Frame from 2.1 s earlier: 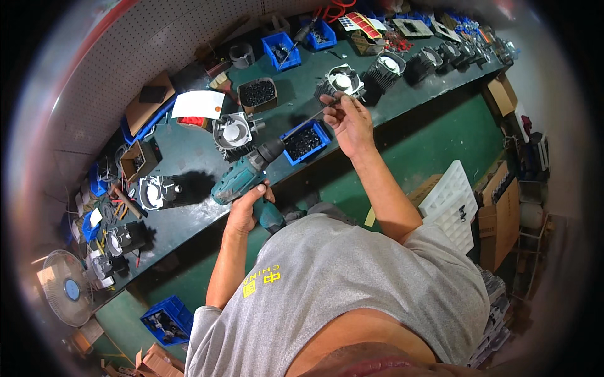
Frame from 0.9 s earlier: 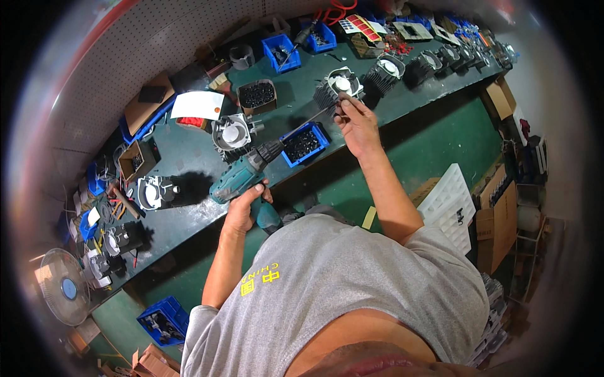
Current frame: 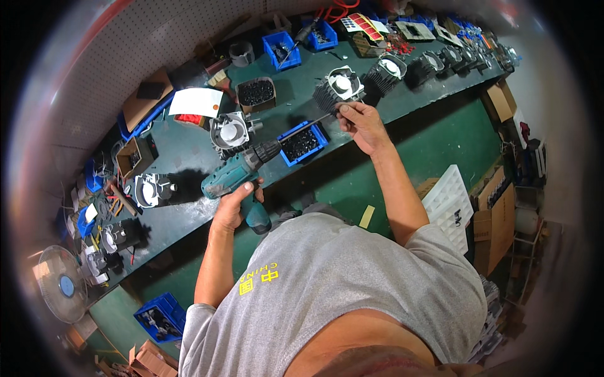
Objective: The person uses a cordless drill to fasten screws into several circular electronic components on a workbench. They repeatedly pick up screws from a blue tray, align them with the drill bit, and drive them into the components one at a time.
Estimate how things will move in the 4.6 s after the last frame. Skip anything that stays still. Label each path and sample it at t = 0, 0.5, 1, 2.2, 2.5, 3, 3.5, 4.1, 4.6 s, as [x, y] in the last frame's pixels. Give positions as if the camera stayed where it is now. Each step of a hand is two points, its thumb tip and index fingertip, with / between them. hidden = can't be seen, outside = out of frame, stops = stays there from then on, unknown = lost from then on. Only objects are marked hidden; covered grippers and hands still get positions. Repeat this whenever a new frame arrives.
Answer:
teal cordless drill: [232, 174] [233, 174] [235, 174] [282, 146] [302, 134] [309, 129] [329, 112] [359, 40] [353, 37]
left hand: [250, 183]/[257, 176] [255, 185]/[257, 181] [258, 183]/[259, 181] [304, 157]/[301, 154] [324, 142]/[319, 139] [329, 136]/[322, 132] [339, 123]/[325, 109] [354, 57]/[352, 46] [349, 53]/[348, 43]
right hand: [343, 108]/[337, 107] [341, 108]/[337, 109] [340, 107]/[336, 109] [369, 99]/[360, 98] [362, 88]/[354, 85] [355, 79]/[347, 72] [345, 101]/[350, 84] [351, 92]/[344, 78] [347, 92]/[340, 80]

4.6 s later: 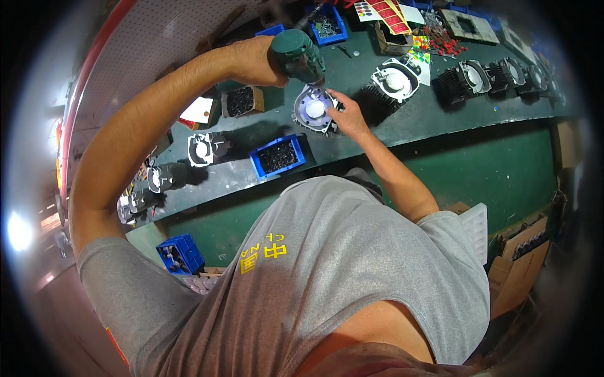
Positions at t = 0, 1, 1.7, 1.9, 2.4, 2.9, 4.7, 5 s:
teal cordless drill: [296, 55] [292, 58] [289, 64] [291, 64] [288, 64] [288, 66] [291, 16] [293, 14]
round finned metal housing: [315, 108] [315, 110] [315, 110] [316, 110] [316, 110] [315, 110] [317, 94] [318, 92]
left hand: [280, 85]/[294, 62] [279, 87]/[294, 68] [277, 91]/[291, 72] [276, 90]/[290, 70] [277, 91]/[289, 72] [278, 93]/[287, 74] [290, 45]/[280, 48] [290, 45]/[279, 48]
right hand: [329, 109]/[327, 91] [330, 110]/[327, 91] [330, 110]/[326, 91] [331, 109]/[326, 91] [330, 109]/[326, 91] [331, 110]/[326, 91] [334, 88]/[335, 78] [336, 87]/[335, 76]

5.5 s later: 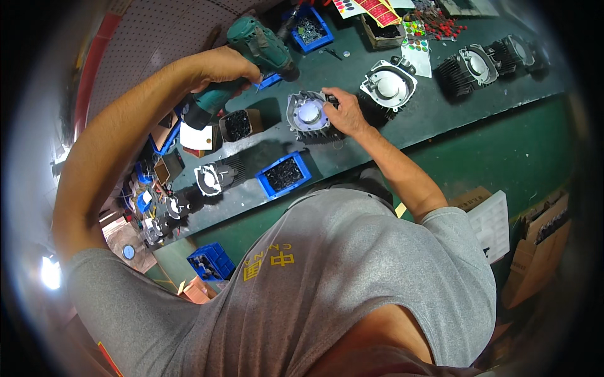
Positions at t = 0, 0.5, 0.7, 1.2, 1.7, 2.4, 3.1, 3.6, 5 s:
teal cordless drill: [258, 44] [252, 52] [253, 55] [257, 64] [235, 101] [257, 226] [261, 223] [252, 245] [256, 232]
round finned metal housing: [310, 112] [310, 115] [310, 115] [312, 119] [311, 129] stops
left hand: [259, 81]/[249, 86] [256, 89]/[247, 93] [257, 91]/[248, 96] [258, 103]/[253, 104] [254, 135]/[250, 117] [267, 222]/[259, 217] [270, 221]/[265, 219] [262, 237]/[261, 239] [266, 227]/[266, 234]
right hand: [328, 103]/[325, 90] [327, 106]/[324, 92] [328, 106]/[324, 92] [329, 111]/[326, 96] [329, 122]/[329, 106] [305, 165]/[300, 160] [288, 172]/[285, 167] [283, 126]/[283, 124] [292, 86]/[290, 80]

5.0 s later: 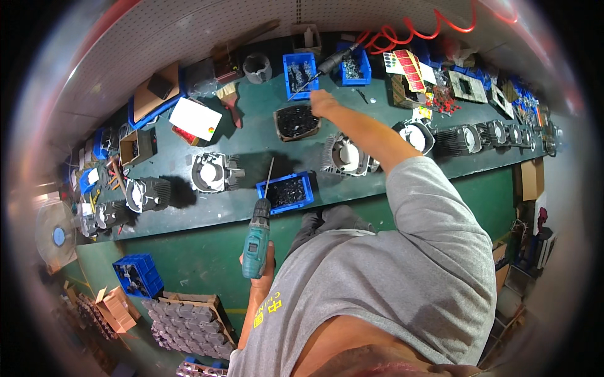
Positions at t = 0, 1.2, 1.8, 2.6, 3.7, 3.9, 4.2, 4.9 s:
teal cordless drill: [256, 247] [323, 196] [377, 183] [362, 161] [424, 96] [423, 100] stops
round finned metal housing: [415, 138] [415, 138] [415, 138] [398, 141] stops
left hand: [271, 242]/[267, 251] [343, 212]/[340, 195] [396, 198]/[389, 188] [378, 174]/[375, 171] [428, 119]/[420, 108] [424, 120]/[421, 108] [423, 123]/[418, 110] [420, 122]/[415, 108]
right hand: [319, 109]/[316, 103] [427, 151]/[419, 146] [445, 144]/[436, 143] [416, 134]/[418, 117] [411, 136]/[412, 116] stops

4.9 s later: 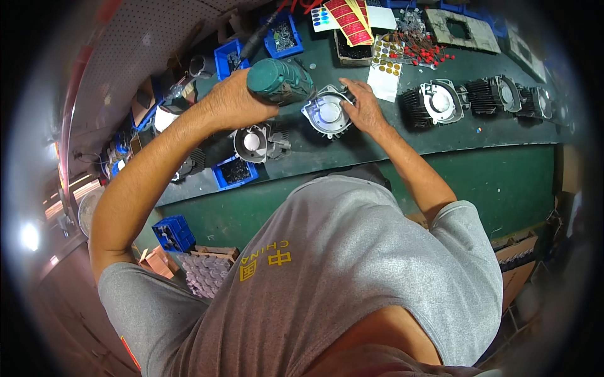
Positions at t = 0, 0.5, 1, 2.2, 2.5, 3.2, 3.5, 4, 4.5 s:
teal cordless drill: [278, 81] [269, 87] [271, 83] [241, 111] [242, 138] [235, 156] [236, 160] [234, 166] [247, 171]
left hand: [274, 108]/[280, 88] [269, 112]/[268, 90] [266, 110]/[274, 89] [252, 139]/[252, 117] [259, 161]/[258, 139] [260, 176]/[256, 159] [261, 178]/[258, 161] [259, 187]/[259, 171] [265, 187]/[262, 175]
right hand: [344, 104]/[342, 79] [343, 102]/[342, 80] [344, 102]/[342, 80] [344, 102]/[342, 80] [343, 102]/[342, 79] [362, 105]/[354, 94] [361, 107]/[355, 100] [361, 111]/[355, 103] [360, 92]/[365, 79]

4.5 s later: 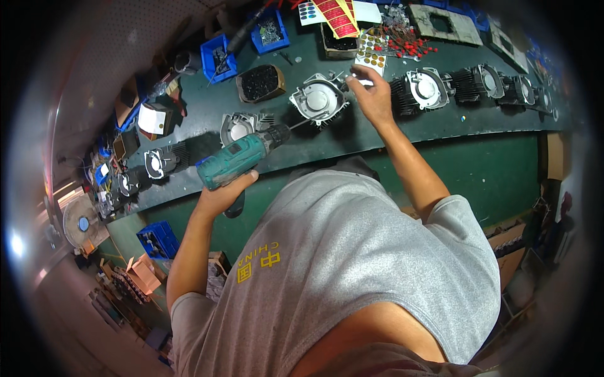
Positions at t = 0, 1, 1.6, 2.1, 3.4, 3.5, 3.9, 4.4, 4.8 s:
teal cordless drill: [236, 159] [287, 126] [302, 132] [296, 130] [298, 130] [283, 133] [209, 172] [195, 196] [194, 184]
left hand: [255, 175]/[251, 163] [284, 145]/[281, 129] [291, 149]/[287, 132] [296, 151]/[285, 134] [297, 154]/[289, 138] [294, 158]/[281, 142] [233, 170]/[223, 160] [212, 194]/[205, 188] [210, 184]/[204, 172]
right hand: [348, 80]/[352, 68] [319, 95]/[325, 70] [317, 96]/[322, 73] [316, 95]/[321, 72] [319, 95]/[324, 72] [320, 94]/[326, 72] [286, 74]/[279, 67] [267, 87]/[264, 89] [266, 59]/[264, 58]

